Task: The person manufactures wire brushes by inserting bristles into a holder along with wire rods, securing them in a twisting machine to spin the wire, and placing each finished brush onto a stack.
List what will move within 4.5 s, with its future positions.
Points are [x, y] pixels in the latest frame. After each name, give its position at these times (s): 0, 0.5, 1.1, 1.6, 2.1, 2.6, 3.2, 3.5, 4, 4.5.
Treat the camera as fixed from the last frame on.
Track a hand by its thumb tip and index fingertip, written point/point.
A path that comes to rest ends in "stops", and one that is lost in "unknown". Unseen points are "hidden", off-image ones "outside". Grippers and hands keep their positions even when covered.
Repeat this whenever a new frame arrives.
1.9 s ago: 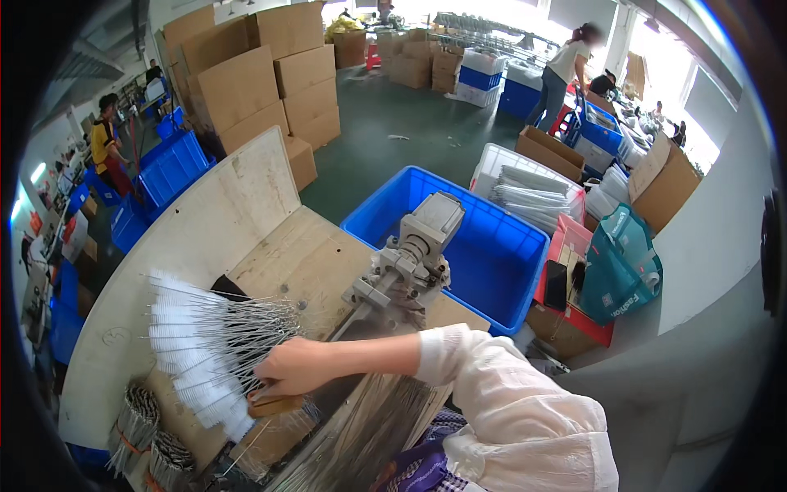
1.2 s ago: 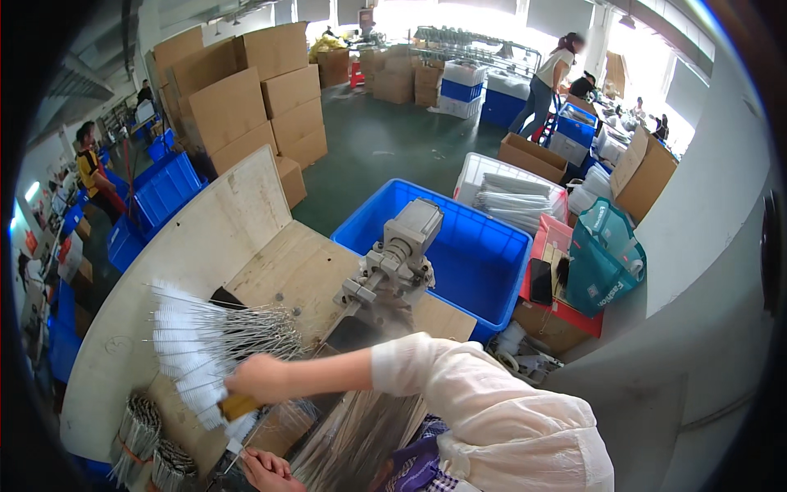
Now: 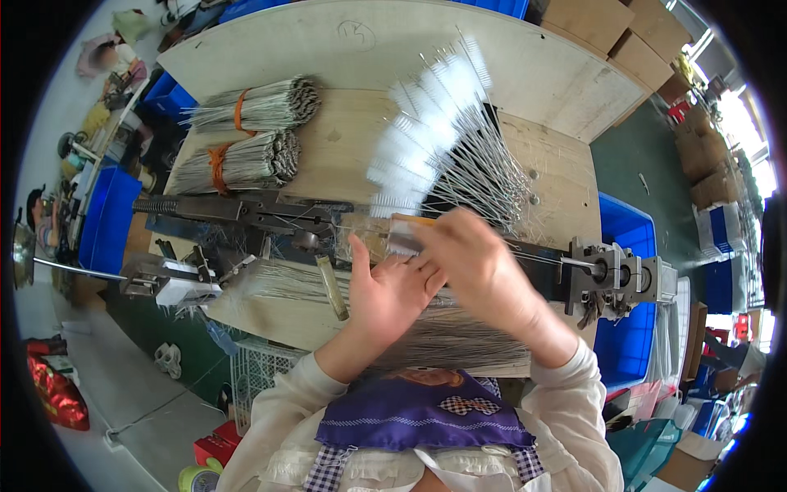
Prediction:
yellow bristle holder: [408, 228] [394, 232] [370, 227] [374, 227] [368, 220] [373, 226] [370, 224] [384, 248] [419, 255] [419, 255]
flat metal comb blade: [406, 240] [386, 224] [373, 223] [373, 210] [373, 221] [376, 218] [373, 222] [438, 230] [448, 306] [637, 289]
blue cutter lever handle: [220, 336] [220, 336] [220, 336] [220, 336] [220, 336] [220, 336] [220, 336] [220, 336] [220, 336] [186, 353]
bunch of white bristles: [401, 244] [389, 240] [375, 238] [381, 236] [377, 235] [380, 234] [371, 232] [404, 236] stops
left hand: [345, 235]/[431, 229] [332, 231]/[415, 220] [320, 226]/[394, 219] [324, 233]/[392, 219] [318, 226]/[389, 217] [320, 227]/[387, 215] [318, 225]/[383, 215] [361, 238]/[382, 226] [350, 327]/[361, 291] [194, 350]/[167, 346]
right hand: [444, 256]/[423, 225] [408, 225]/[408, 219] [403, 229]/[398, 220] [401, 219]/[392, 210] [398, 225]/[394, 216] [403, 215]/[400, 207] [423, 254]/[412, 227] [437, 274]/[431, 252] [468, 310]/[460, 302] [614, 275]/[610, 272]

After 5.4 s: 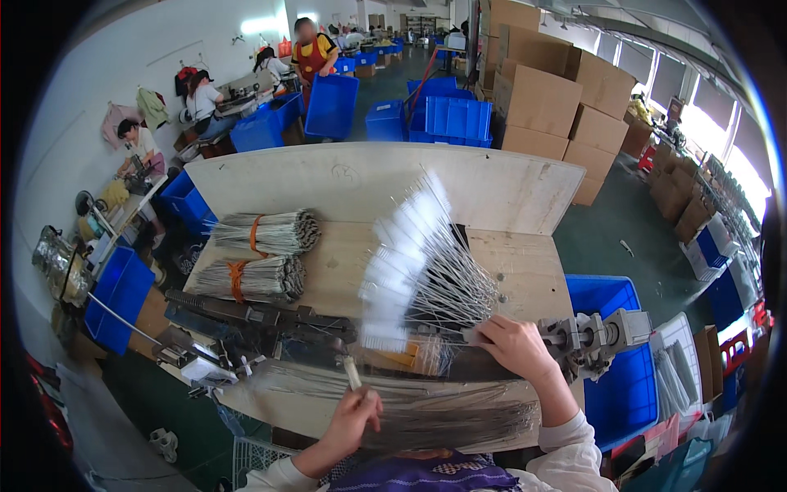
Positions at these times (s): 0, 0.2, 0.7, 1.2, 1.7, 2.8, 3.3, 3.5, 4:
yellow bristle holder: [396, 357] [396, 357] [396, 357] [396, 357] hidden [420, 370] [483, 308] [423, 308] [393, 334]
flat metal comb blade: [472, 336] [464, 346] [482, 244] [405, 349] [351, 347] [440, 361] [512, 299] [486, 300] [425, 302]
cream clamp lever handle: [353, 375] [336, 358] [280, 353] [280, 353] [281, 358] [331, 370] stops
wire brush rod: hidden hidden [434, 383] [491, 316] [465, 329] [437, 332] stops
bunch of white bristles: hidden hidden hidden hidden hidden [247, 367] [456, 328] [371, 324] [381, 333]
left hand: [374, 399]/[379, 409] [320, 370]/[330, 391] [399, 408]/[398, 419] [383, 345]/[386, 340] [282, 348]/[298, 359] [246, 371]/[258, 379] [456, 341]/[457, 357] [384, 337]/[393, 353] [377, 341]/[401, 350]
right hand: [482, 344]/[483, 333] [477, 353]/[470, 335] [490, 255]/[490, 250] [423, 348]/[416, 336] [359, 343]/[350, 332] [439, 363]/[437, 354] [488, 297]/[489, 298] [450, 308]/[441, 296] [413, 322]/[408, 323]

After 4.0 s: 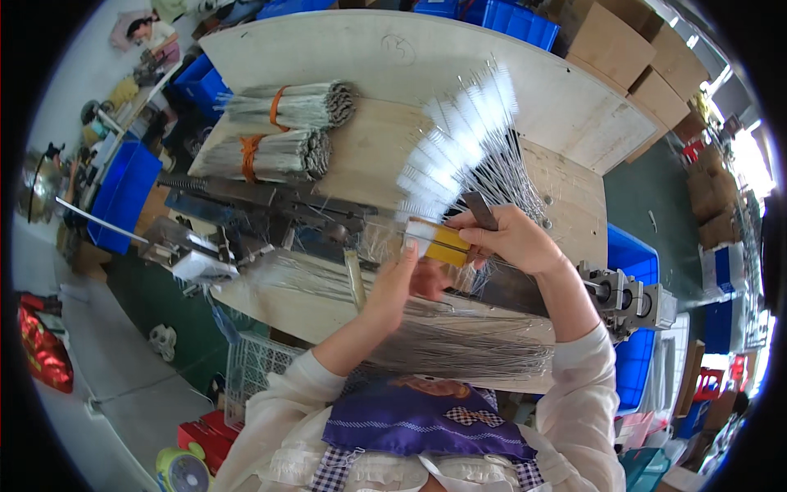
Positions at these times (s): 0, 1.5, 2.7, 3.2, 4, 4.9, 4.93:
yellow bristle holder: [437, 242] [399, 224] [404, 226] [408, 229] [399, 223] [423, 275] [423, 275]
flat metal comb blade: [480, 210] [383, 242] [392, 242] [411, 225] [402, 222] hidden hidden
blue cutter lever handle: [225, 323] [225, 323] [225, 323] [225, 323] [225, 323] [201, 326] [189, 332]
bunch of white bristles: [418, 236] [396, 229] [402, 231] [409, 239] [392, 232] [423, 243] [423, 243]
left hand: [412, 245]/[436, 261] [349, 224]/[414, 222] [351, 225]/[413, 224] [349, 226]/[412, 223] [365, 224]/[411, 222] [213, 316]/[186, 302] [199, 328]/[171, 316]
right hand: [462, 233]/[452, 231] [423, 240]/[417, 230] [427, 234]/[418, 223] [437, 227]/[434, 222] [444, 265]/[440, 241] [471, 319]/[469, 304] [478, 315]/[477, 301]

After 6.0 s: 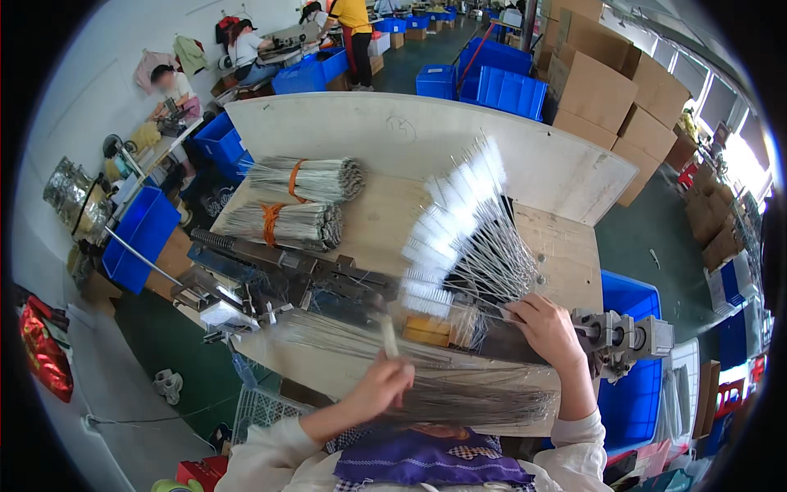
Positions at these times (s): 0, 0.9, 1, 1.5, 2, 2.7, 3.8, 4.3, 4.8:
yellow bristle holder: [427, 330] [427, 330] [427, 330] [427, 330] [427, 330] [447, 332] [431, 294] [414, 289] [410, 289]
flat metal comb blade: [512, 314] [525, 251] [557, 271] [430, 300] [390, 286] [457, 324] [446, 284] [471, 259] [414, 283]
cream clamp lever handle: [389, 338] [345, 324] [345, 324] [354, 322] [364, 320] [375, 325] stops
wire brush rod: hidden [486, 346] [518, 339] [525, 295] [485, 296] [532, 316] stops
bunch of white bristles: hidden hidden hidden hidden hidden [275, 303] [416, 290] [407, 289] [401, 293]
left hand: [404, 369]/[405, 372] [463, 369]/[446, 374] [497, 354]/[481, 359] [385, 296]/[385, 289] [374, 319]/[377, 312] [271, 313]/[281, 323] [412, 298]/[422, 315] [373, 277]/[426, 275] [363, 289]/[417, 287]
right hand: [518, 318]/[515, 308] [525, 259]/[524, 248] [539, 276]/[542, 267] [436, 303]/[427, 286] [391, 291]/[389, 285] [463, 327]/[463, 318] [448, 297]/[437, 280] [481, 275]/[471, 263] [431, 285]/[429, 279]

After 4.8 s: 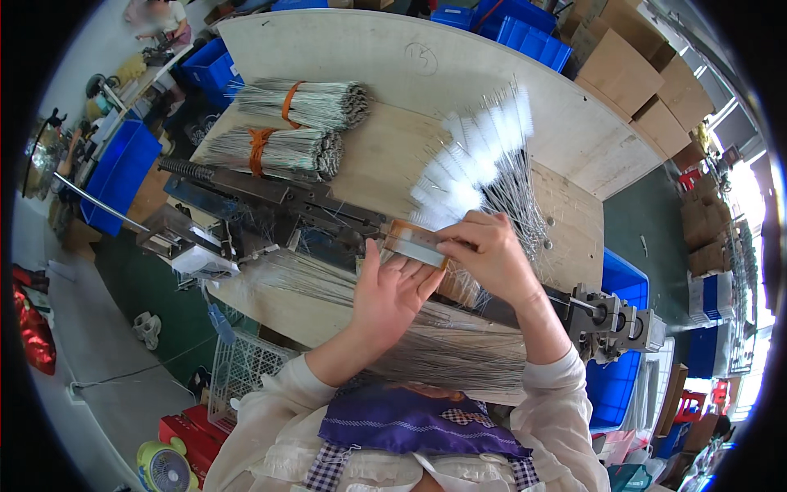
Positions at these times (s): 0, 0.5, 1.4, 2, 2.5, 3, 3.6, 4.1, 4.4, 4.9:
yellow bristle holder: [416, 241] [418, 240] [416, 241] [422, 239] [409, 242] [452, 271] [443, 270] stops
flat metal comb blade: [427, 239] [423, 240] [412, 230] [442, 213] [410, 241] [450, 320] [543, 333] [663, 338] [635, 305] [520, 293]
cream clamp lever handle: [385, 296] [385, 296] [385, 296] [385, 296] [385, 296] [385, 296] [385, 296] [385, 296] [385, 296] [385, 277]
blue cutter lever handle: [221, 323] [221, 323] [221, 323] [221, 323] [221, 323] [221, 323] [183, 321] [216, 328] stops
wire brush rod: [556, 299] [556, 299] [556, 299] [556, 299] [556, 299] [556, 299] [556, 299] [556, 299] [556, 299] [497, 275]
bunch of white bristles: [414, 251] [417, 249] [417, 247] [424, 242] [410, 252] [441, 253] [441, 253] [441, 253] [441, 253] [443, 259]
left hand: [365, 240]/[426, 241] [370, 233]/[428, 237] [366, 232]/[425, 236] [373, 230]/[428, 235] [374, 234]/[418, 232] [428, 277]/[437, 267] [191, 319]/[157, 308] [384, 339]/[352, 273] [431, 350]/[438, 338] [387, 293]/[390, 324]
right hand: [447, 244]/[445, 235] [446, 248]/[443, 239] [436, 238]/[435, 228] [454, 232]/[452, 224] [446, 277]/[445, 256] [453, 331]/[453, 326] [452, 337]/[454, 334] [644, 327]/[637, 296] [604, 292]/[606, 284] [532, 296]/[524, 280]

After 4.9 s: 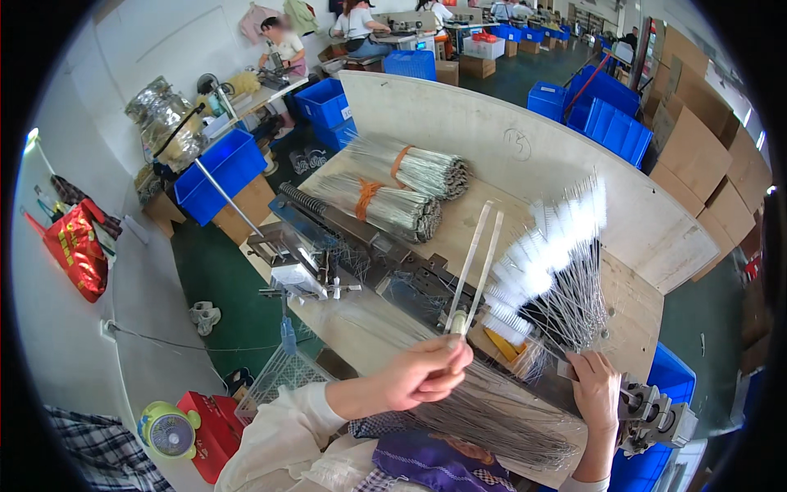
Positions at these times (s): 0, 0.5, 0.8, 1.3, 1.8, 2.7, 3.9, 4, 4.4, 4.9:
yellow bristle holder: [504, 342] [504, 342] [504, 342] [504, 342] [514, 349] [529, 360] [514, 327] [514, 327] [492, 310] [487, 305]
flat metal comb blade: [567, 369] [584, 308] [634, 353] [509, 354] [478, 313] [542, 359] [546, 320] [550, 306] [555, 294] [494, 303]
cream clamp lever handle: [457, 327] [405, 297] [405, 297] [405, 297] [443, 327] [431, 337] [431, 337] [431, 337] hidden hidden
wire brush rod: [551, 349] [559, 309] hidden hidden hidden hidden hidden hidden hidden hidden
wire brush rod: hidden hidden [539, 410] [595, 366] [563, 345] [593, 365] stops
bunch of white bristles: [508, 325] [519, 295] hidden hidden hidden hidden hidden hidden hidden hidden
bunch of white bristles: hidden hidden hidden hidden hidden [334, 290] [498, 313] [500, 315] [488, 312] [485, 312]
left hand: [456, 341]/[451, 367] [417, 384]/[415, 401] [515, 411]/[499, 415] [469, 323]/[477, 316] [436, 323]/[452, 329] [331, 292]/[339, 308] [487, 319]/[494, 341] [491, 322]/[505, 340] [453, 287]/[507, 302] [445, 290]/[498, 304]
right hand: [578, 373]/[574, 357] [592, 321]/[592, 305] [622, 351]/[625, 344] [519, 347]/[521, 329] [485, 313]/[480, 303] [542, 366]/[549, 358] [534, 328]/[529, 318] [536, 320]/[528, 320] [555, 319]/[554, 300] [513, 312]/[510, 304]

